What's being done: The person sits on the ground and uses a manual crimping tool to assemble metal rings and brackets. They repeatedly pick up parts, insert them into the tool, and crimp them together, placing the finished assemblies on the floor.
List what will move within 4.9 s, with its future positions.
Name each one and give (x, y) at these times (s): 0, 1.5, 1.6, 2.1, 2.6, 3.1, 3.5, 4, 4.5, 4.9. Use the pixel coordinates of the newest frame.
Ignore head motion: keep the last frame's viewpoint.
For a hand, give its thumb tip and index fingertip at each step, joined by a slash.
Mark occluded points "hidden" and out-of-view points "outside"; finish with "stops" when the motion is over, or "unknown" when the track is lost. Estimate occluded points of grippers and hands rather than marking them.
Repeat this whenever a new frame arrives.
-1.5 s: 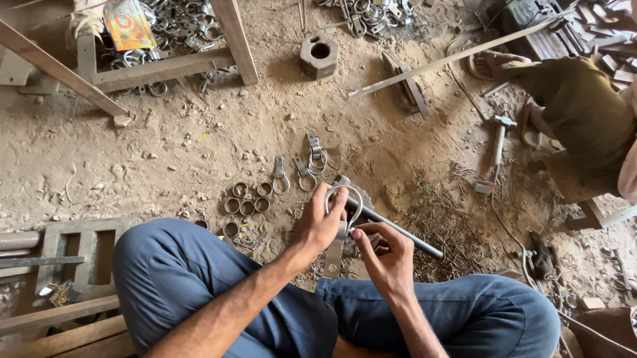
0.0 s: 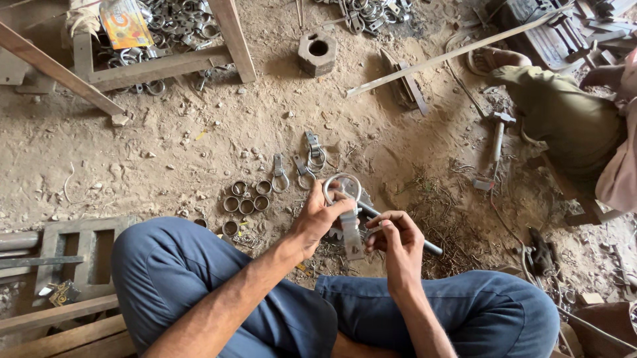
metal ring with bracket: (347, 210) (361, 208) (360, 208) (361, 210) (354, 215) (361, 209) (361, 222) (368, 226) (389, 220) (390, 220)
left hand: (352, 205)/(339, 188) (342, 207)/(337, 192) (343, 207)/(339, 194) (344, 217)/(348, 201) (343, 218)/(347, 204) (358, 216)/(348, 191) (359, 221)/(354, 196) (364, 222)/(369, 205) (374, 226)/(375, 219) (374, 222)/(370, 217)
right hand: (387, 220)/(379, 220) (360, 230)/(378, 202) (364, 228)/(378, 203) (380, 221)/(376, 208) (372, 226)/(369, 215) (375, 224)/(374, 206) (375, 223)/(368, 207) (380, 223)/(371, 226) (406, 219)/(386, 223) (407, 218)/(386, 221)

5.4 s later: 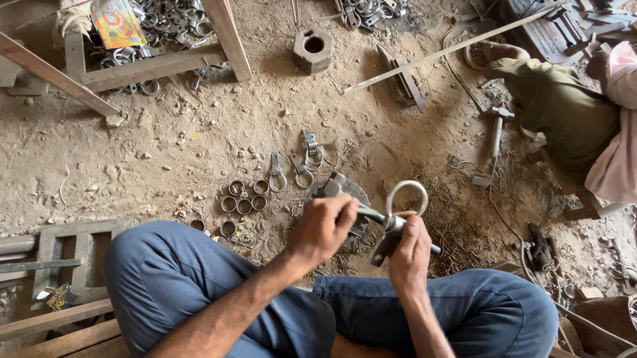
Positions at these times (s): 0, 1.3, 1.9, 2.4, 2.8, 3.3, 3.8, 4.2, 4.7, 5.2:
metal ring with bracket: (397, 220) (405, 220) (369, 230) (348, 243) (352, 238) (348, 238) (348, 239) (347, 239) (371, 233) (387, 229)
left hand: (355, 204)/(349, 218) (352, 201)/(349, 194) (350, 196)/(359, 208) (351, 205)/(362, 213) (346, 196)/(361, 206) (346, 196)/(361, 209) (349, 197)/(362, 212) (350, 200)/(362, 212) (339, 187)/(352, 191) (382, 225)/(381, 214)
right hand: (418, 218)/(394, 223) (426, 220)/(402, 221) (388, 224)/(368, 236) (356, 228)/(345, 235) (362, 226)/(348, 235) (357, 226)/(346, 235) (360, 229)/(350, 235) (361, 229)/(350, 234) (382, 219)/(365, 236) (394, 216)/(379, 232)

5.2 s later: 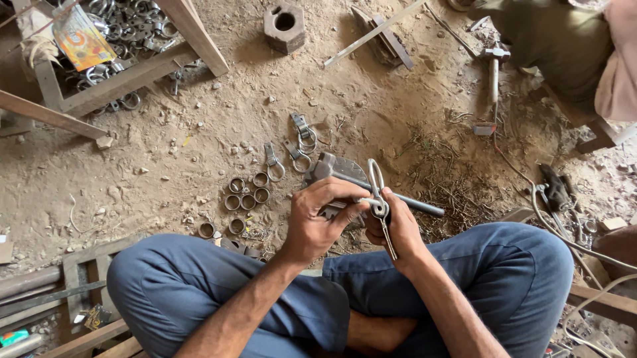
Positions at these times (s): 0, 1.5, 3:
metal ring with bracket: (379, 206) (376, 196) (340, 198)
left hand: (368, 205)/(365, 193) (365, 212)/(360, 204) (361, 202)/(343, 196)
right hand: (388, 190)/(375, 210) (393, 187)/(379, 196) (352, 222)/(354, 202)

